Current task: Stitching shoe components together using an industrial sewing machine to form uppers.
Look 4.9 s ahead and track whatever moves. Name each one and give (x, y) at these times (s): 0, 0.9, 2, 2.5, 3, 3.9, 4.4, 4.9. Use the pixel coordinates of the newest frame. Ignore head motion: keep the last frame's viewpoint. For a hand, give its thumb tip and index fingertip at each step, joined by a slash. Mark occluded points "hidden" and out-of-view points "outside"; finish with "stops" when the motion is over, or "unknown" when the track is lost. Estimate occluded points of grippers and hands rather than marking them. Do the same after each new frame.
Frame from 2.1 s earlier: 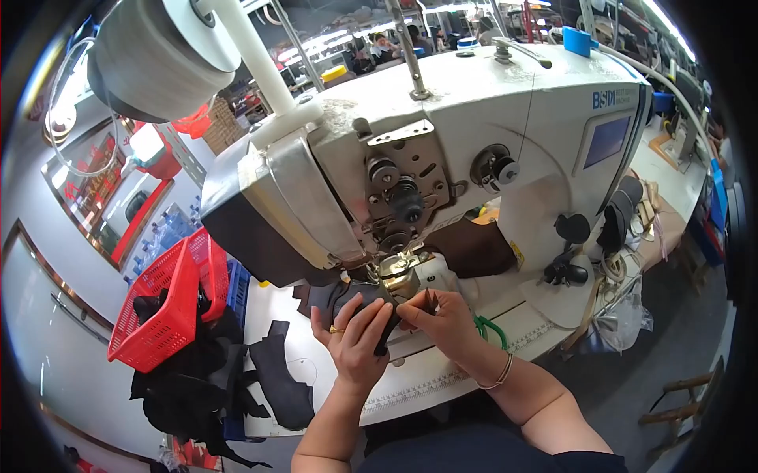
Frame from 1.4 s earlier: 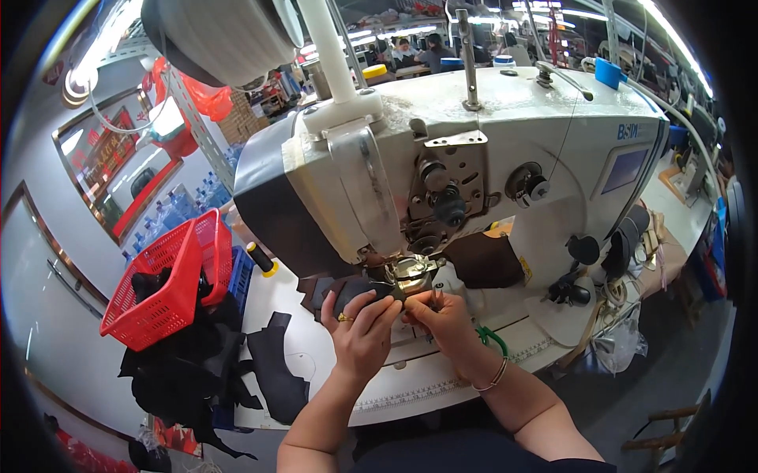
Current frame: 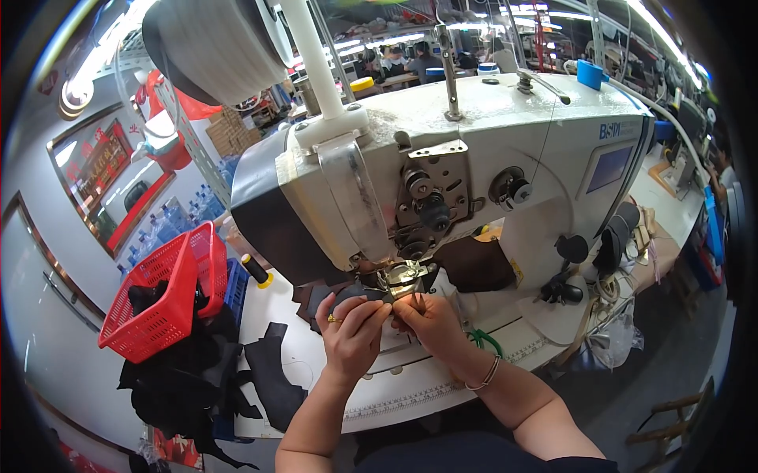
black and brown shoe upper: (349, 296) (329, 295) (312, 298) (313, 297) (310, 297) (309, 299) (308, 299) (297, 268)
left hand: (378, 316)/(386, 310) (376, 311)/(387, 303) (378, 308)/(387, 300) (378, 307)/(388, 301) (374, 302)/(380, 297) (373, 302)/(378, 297) (376, 300)/(379, 296) (307, 181)/(306, 180)
right hand: (396, 306)/(394, 316) (407, 311)/(408, 297) (406, 307)/(400, 300) (405, 308)/(400, 299) (415, 313)/(414, 307) (407, 381)/(406, 374) (408, 393)/(404, 387) (409, 392)/(405, 385)

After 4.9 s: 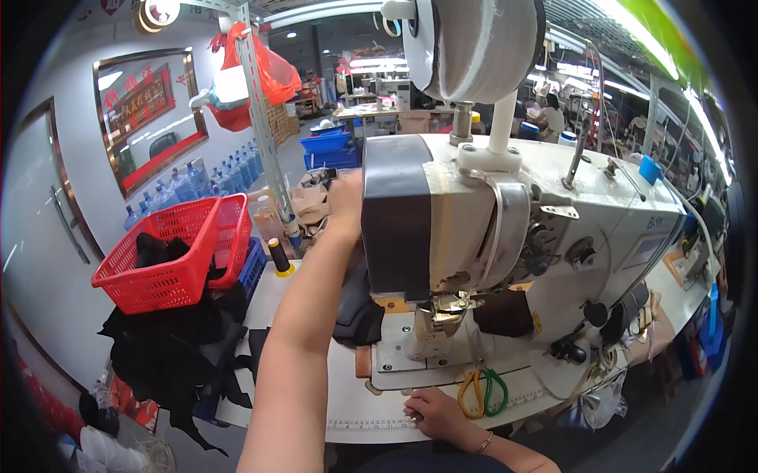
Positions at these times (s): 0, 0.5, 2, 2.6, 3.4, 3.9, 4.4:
curved black shoe panel: (257, 349) (257, 349) (279, 380) (372, 408) (405, 388) (434, 367) (433, 359)
brown shoe lining piece: (503, 312) (503, 312) (487, 407) (397, 428) (378, 391) (393, 379) (391, 368)
thin metal awl: hidden hidden hidden (397, 328) (426, 345) (450, 341) (455, 334)
left hand: (371, 185)/(369, 184) (373, 351)/(364, 315) (268, 334)/(265, 329) (357, 346)/(347, 338) (384, 348)/(376, 345) (418, 324)/(417, 322) (414, 309)/(416, 307)
right hand: (412, 414)/(410, 406) (475, 338)/(476, 333) (506, 376)/(511, 360) (368, 337)/(370, 328) (396, 350)/(397, 347) (430, 349)/(433, 355) (431, 336)/(434, 343)

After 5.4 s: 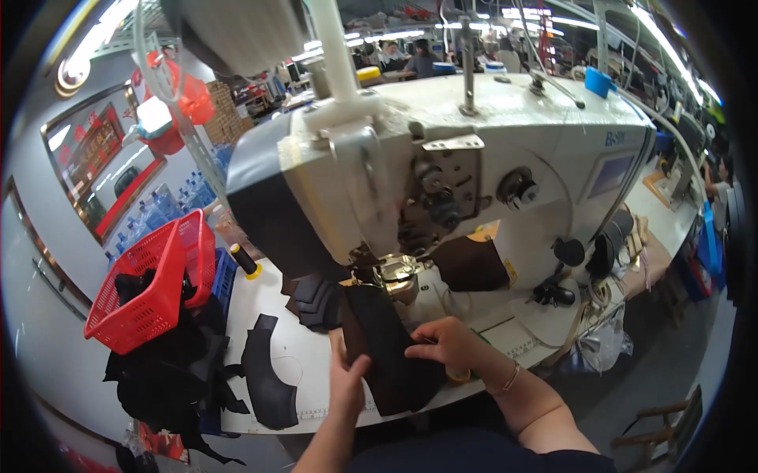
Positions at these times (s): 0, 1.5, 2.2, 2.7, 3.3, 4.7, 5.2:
curved black shoe panel: (388, 345) (387, 356) (401, 354) (396, 342) (373, 326) (354, 301) (351, 291)
brown shoe lining piece: (358, 335) (338, 333) (346, 335) (340, 313) (340, 312) hidden hidden
thin metal awl: (426, 341) (468, 369) (479, 370) (461, 347) (428, 326) (422, 310) (417, 302)
left hand: (365, 356)/(350, 333) (390, 375)/(382, 351) (387, 372)/(381, 343) (376, 340)/(362, 306) (352, 301)/(360, 287) (380, 329)/(388, 320) (375, 312)/(381, 301)
right hand: (409, 354)/(414, 344) (445, 376)/(450, 375) (450, 377)/(460, 372) (433, 354)/(444, 351) (400, 324)/(406, 321) (397, 312)/(398, 319) (394, 299)/(392, 308)

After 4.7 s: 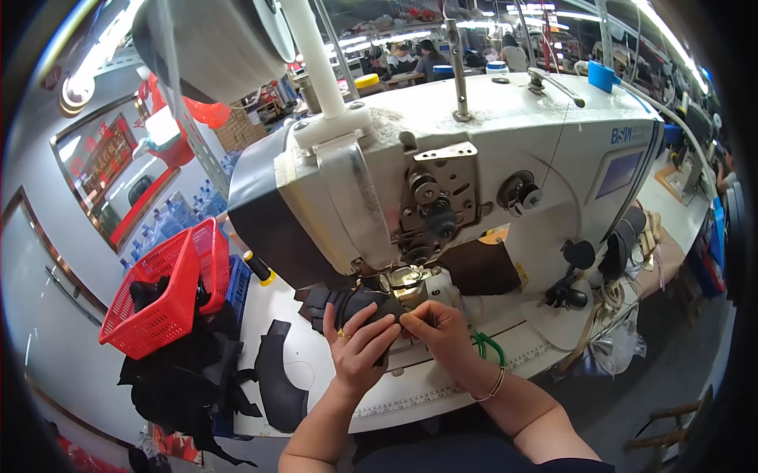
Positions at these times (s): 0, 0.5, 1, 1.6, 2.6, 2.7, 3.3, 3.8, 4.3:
curved black shoe panel: (365, 307) (356, 300) (350, 300) (317, 300) (312, 300) (311, 301) (307, 295) (290, 225) (312, 283)
brown shoe lining piece: hidden hidden hidden hidden hidden hidden hidden (275, 218) (296, 267)
thin metal awl: (430, 316) (426, 308) (423, 308) (424, 306) (448, 331) (449, 332) hidden hidden hidden
left hand: (389, 335)/(396, 326) (383, 319)/(389, 307) (381, 316)/(388, 308) (380, 311)/(389, 302) (378, 300)/(379, 301) (377, 300)/(378, 300) (366, 260)/(364, 251) (321, 249)/(321, 244) (285, 337)/(279, 322)
right hand: (405, 319)/(406, 325) (402, 305)/(400, 314) (399, 307)/(398, 313) (403, 306)/(398, 313) (429, 329)/(426, 336) (429, 331)/(426, 338) (473, 257)/(471, 263) (466, 231)/(466, 216) (473, 238)/(476, 223)

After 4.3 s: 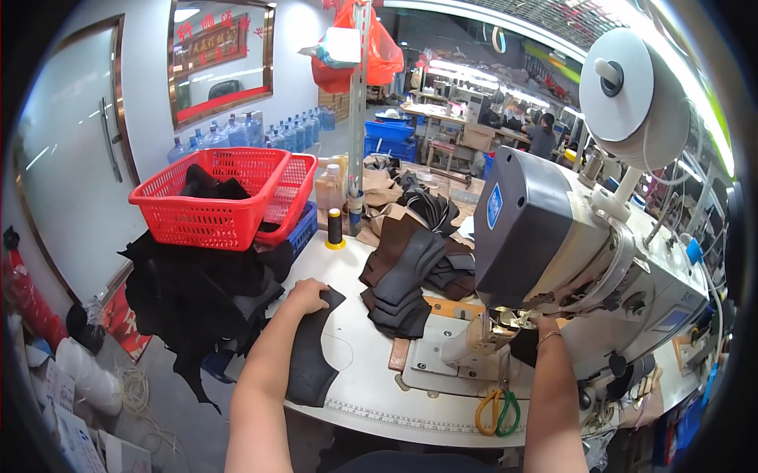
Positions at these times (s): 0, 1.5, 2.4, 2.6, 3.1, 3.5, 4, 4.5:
curved black shoe panel: (308, 349) (563, 413) (598, 424) (567, 413) (561, 383) (580, 368) (577, 368) (525, 368)
brown shoe lining piece: (525, 345) (541, 373) (468, 408) (450, 410) (454, 387) (460, 371) stops
thin metal awl: hidden hidden hidden hidden (495, 359) (500, 346) (496, 346) (481, 382)
left hand: (323, 306)/(324, 289) (468, 390)/(474, 380) (450, 348)/(447, 344) (451, 347)/(448, 341) (462, 340)/(459, 336) (466, 319)/(469, 315) (466, 314)/(466, 298) (433, 362)/(402, 323)
right hand: (524, 310)/(531, 299) (530, 372)/(542, 351) (452, 363)/(457, 346) (449, 364)/(453, 359) (474, 353)/(472, 358) (482, 342)/(476, 348) (480, 343)/(474, 348) (466, 389)/(471, 380)

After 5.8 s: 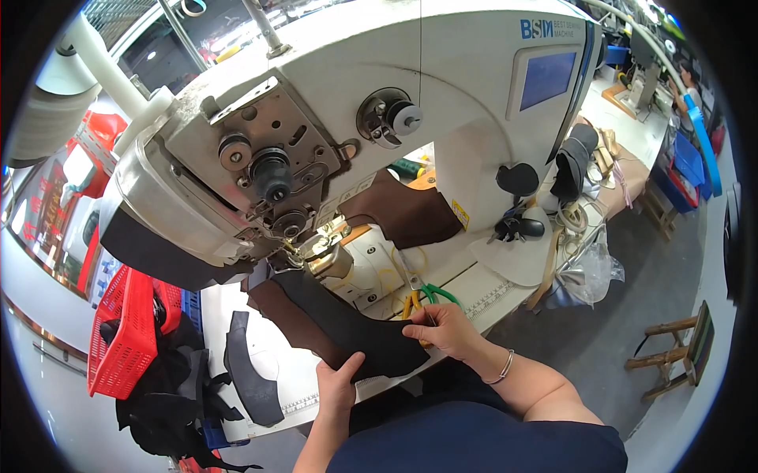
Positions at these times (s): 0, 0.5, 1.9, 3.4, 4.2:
curved black shoe panel: (349, 328) (348, 328) (341, 313) (304, 293) (291, 284)
brown shoe lining piece: (288, 317) (296, 318) (278, 299) (268, 298) hidden
thin metal awl: (429, 317) (430, 320) (408, 307) (366, 285) (352, 276)
left hand: (361, 354)/(351, 334) (351, 355)/(342, 328) (312, 314)/(309, 290) (322, 316)/(329, 299) (318, 303)/(318, 290)
right hand: (405, 332)/(410, 330) (407, 337)/(412, 334) (378, 316)/(382, 311) (339, 294)/(341, 296) (328, 279)/(330, 286)

